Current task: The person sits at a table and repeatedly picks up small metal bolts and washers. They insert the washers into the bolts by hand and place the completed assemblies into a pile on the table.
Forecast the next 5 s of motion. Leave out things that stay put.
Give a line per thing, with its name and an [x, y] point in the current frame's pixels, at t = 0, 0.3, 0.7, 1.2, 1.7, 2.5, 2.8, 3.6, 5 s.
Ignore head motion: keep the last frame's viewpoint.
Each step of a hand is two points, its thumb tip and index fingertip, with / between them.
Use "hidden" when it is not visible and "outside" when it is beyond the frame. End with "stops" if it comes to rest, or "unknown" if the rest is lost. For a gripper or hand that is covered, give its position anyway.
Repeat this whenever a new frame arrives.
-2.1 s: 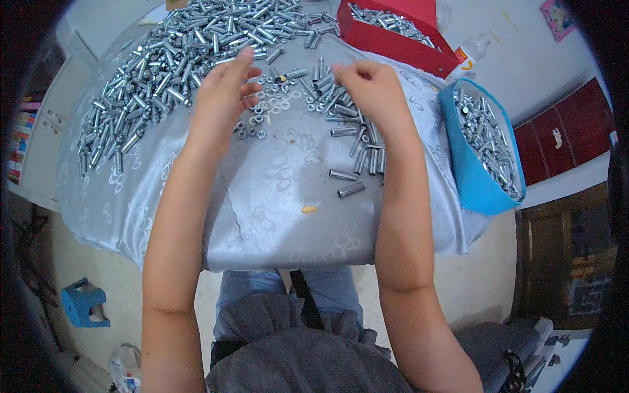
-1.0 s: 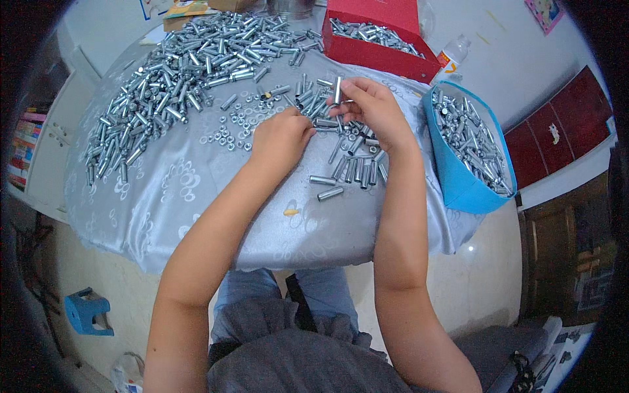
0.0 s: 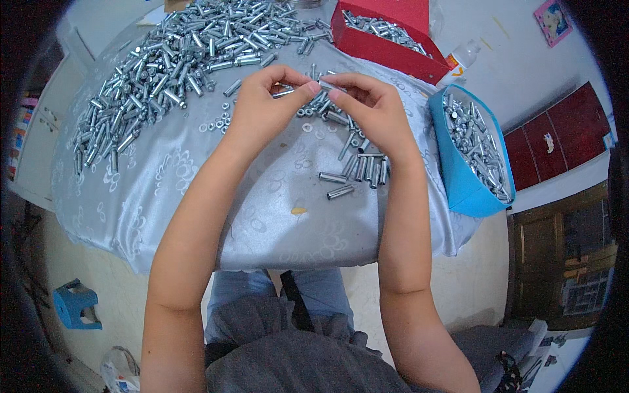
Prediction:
silver metal sleeve: [328, 86] [328, 91] [319, 96] hidden hidden hidden hidden hidden [311, 119]
silver threaded bolt: [284, 93] [284, 94] [293, 94] hidden hidden hidden hidden [317, 106] [319, 117]
flat metal washer: hidden [320, 134] [320, 134] [332, 128] [321, 100] hidden hidden hidden hidden
left hand: [316, 89]/[309, 88] [313, 90]/[307, 91] [316, 78]/[310, 90] [300, 66]/[306, 89] [307, 78]/[307, 90] [320, 75]/[320, 95] [312, 74]/[315, 96] [324, 93]/[325, 106] [324, 102]/[323, 114]
right hand: [332, 97]/[328, 84] [332, 101]/[328, 87] [318, 108]/[314, 93] [330, 122]/[330, 108] [322, 107]/[324, 100] [317, 96]/[318, 86] [312, 98]/[313, 83] [364, 131]/[367, 125] [337, 111]/[334, 103]

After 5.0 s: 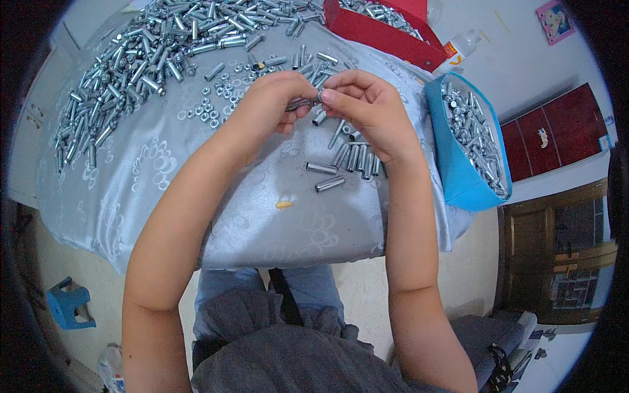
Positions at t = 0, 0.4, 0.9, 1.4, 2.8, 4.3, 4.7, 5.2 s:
silver metal sleeve: [298, 103] [293, 95] [289, 85] [294, 89] hidden hidden hidden hidden
silver threaded bolt: [308, 101] [302, 90] [297, 80] [303, 84] hidden hidden hidden hidden
left hand: [313, 84]/[312, 98] [309, 73]/[307, 91] [298, 68]/[304, 85] [307, 71]/[312, 89] [302, 89]/[303, 78] [307, 97]/[311, 83] [308, 94]/[310, 87] [307, 82]/[302, 84]
right hand: [327, 95]/[324, 86] [316, 93]/[318, 82] [353, 124]/[357, 115] [350, 119]/[355, 110] [323, 92]/[320, 91] [327, 121]/[328, 101] [325, 114]/[327, 94] [314, 102]/[312, 110]

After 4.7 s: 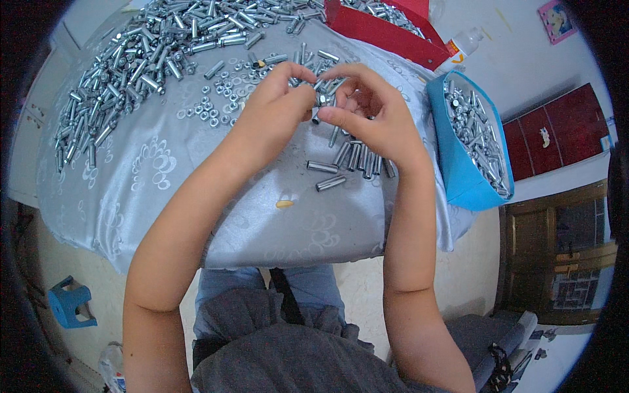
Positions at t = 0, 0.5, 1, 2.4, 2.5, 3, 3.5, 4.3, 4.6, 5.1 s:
silver metal sleeve: [214, 70] [214, 70] [214, 70] hidden hidden hidden [295, 63] [301, 60] [318, 78] [315, 89]
silver threaded bolt: [334, 135] [334, 135] [334, 135] [334, 135] [334, 135] [329, 129] [330, 75] [318, 80] [326, 90] [313, 87]
silver hex nut: [322, 100] [325, 88] [328, 76] hidden hidden hidden hidden hidden hidden hidden
left hand: [308, 92]/[311, 85] [307, 80]/[302, 82] [322, 79]/[313, 88] [203, 34]/[212, 38] [215, 33]/[218, 32] [211, 75]/[210, 64] [297, 70]/[294, 56] [304, 70]/[297, 48] [320, 94]/[317, 70] [321, 102]/[323, 81]
right hand: [326, 113]/[329, 93] [315, 100]/[313, 109] [335, 77]/[328, 108] [348, 100]/[351, 104] [349, 121]/[347, 115] [340, 131]/[336, 122] [344, 86]/[339, 81] [332, 89]/[327, 87] [336, 87]/[331, 76] [323, 89]/[322, 67]

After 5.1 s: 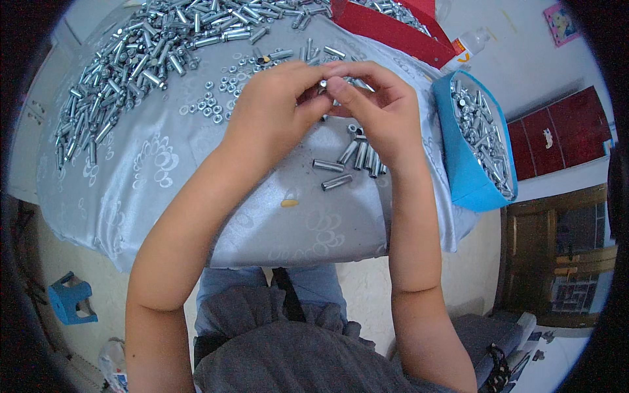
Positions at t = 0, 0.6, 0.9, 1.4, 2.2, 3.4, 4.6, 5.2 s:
silver metal sleeve: [322, 85] [323, 79] [281, 53] [277, 48] [306, 76] [286, 54] hidden hidden
silver threaded bolt: [323, 84] [344, 73] [300, 44] [291, 40] [320, 74] [297, 50] hidden hidden
flat metal washer: [300, 107] [300, 107] [300, 107] [302, 109] [327, 73] hidden hidden hidden
left hand: [328, 98]/[330, 77] [343, 91]/[324, 90] [270, 30]/[268, 77] [270, 37]/[276, 71] [300, 60]/[296, 100] [290, 40]/[296, 68] [298, 40]/[297, 68] [304, 47]/[300, 69]
right hand: [331, 85]/[330, 64] [355, 71]/[352, 62] [314, 100]/[318, 92] [311, 110]/[311, 98] [330, 82]/[331, 74] [394, 106]/[389, 98] [381, 107]/[369, 102] [353, 99]/[355, 89]

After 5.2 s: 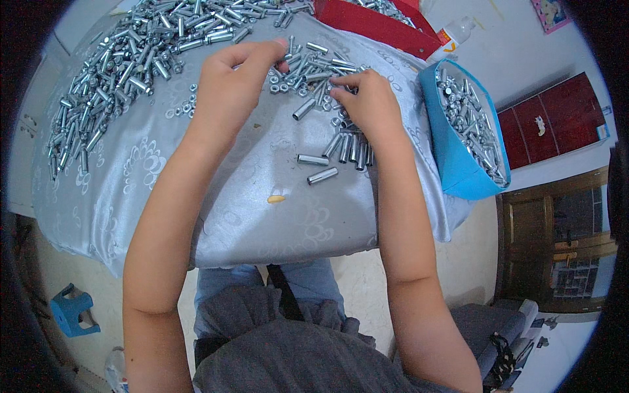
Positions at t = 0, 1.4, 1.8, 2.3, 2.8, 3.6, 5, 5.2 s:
silver metal sleeve: hidden hidden [284, 86] [284, 83] [284, 80] hidden [294, 77] [284, 72]
silver hex nut: hidden hidden hidden hidden hidden [330, 85] [314, 72] [305, 71]
left hand: [281, 44]/[280, 67] [297, 68]/[298, 87] [293, 69]/[294, 86] [308, 63]/[295, 85] [306, 65]/[293, 87] [301, 65]/[292, 85] [303, 57]/[304, 85] [292, 45]/[297, 68]
right hand: [337, 94]/[339, 84] [310, 83]/[309, 76] [307, 86]/[307, 78] [303, 84]/[307, 75] [324, 107]/[340, 102] [328, 96]/[333, 87] [319, 75]/[313, 65] [309, 80]/[307, 62]

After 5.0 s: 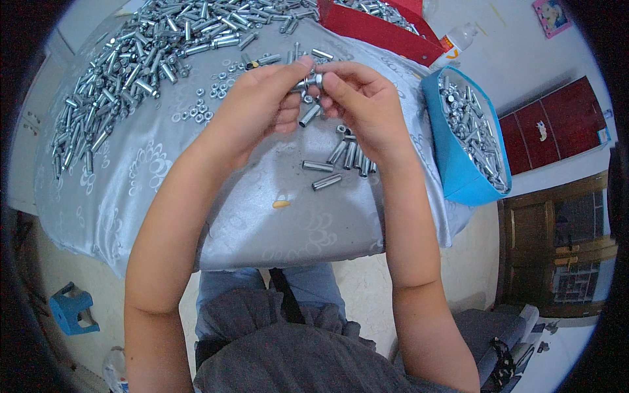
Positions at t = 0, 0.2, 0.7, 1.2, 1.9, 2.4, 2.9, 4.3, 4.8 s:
left hand: [308, 64]/[308, 92] [297, 52]/[302, 75] [296, 52]/[295, 75] [303, 58]/[301, 80] [301, 55]/[301, 76] [303, 56]/[300, 80] [309, 61]/[312, 82] [179, 31]/[208, 38] [309, 101]/[296, 92]
right hand: [324, 82]/[317, 72] [314, 87]/[311, 70] [310, 92]/[319, 87] [317, 99]/[326, 74] [313, 106]/[318, 79] [312, 95]/[321, 84] [302, 98]/[314, 115] [383, 54]/[376, 76] [361, 60]/[353, 78]

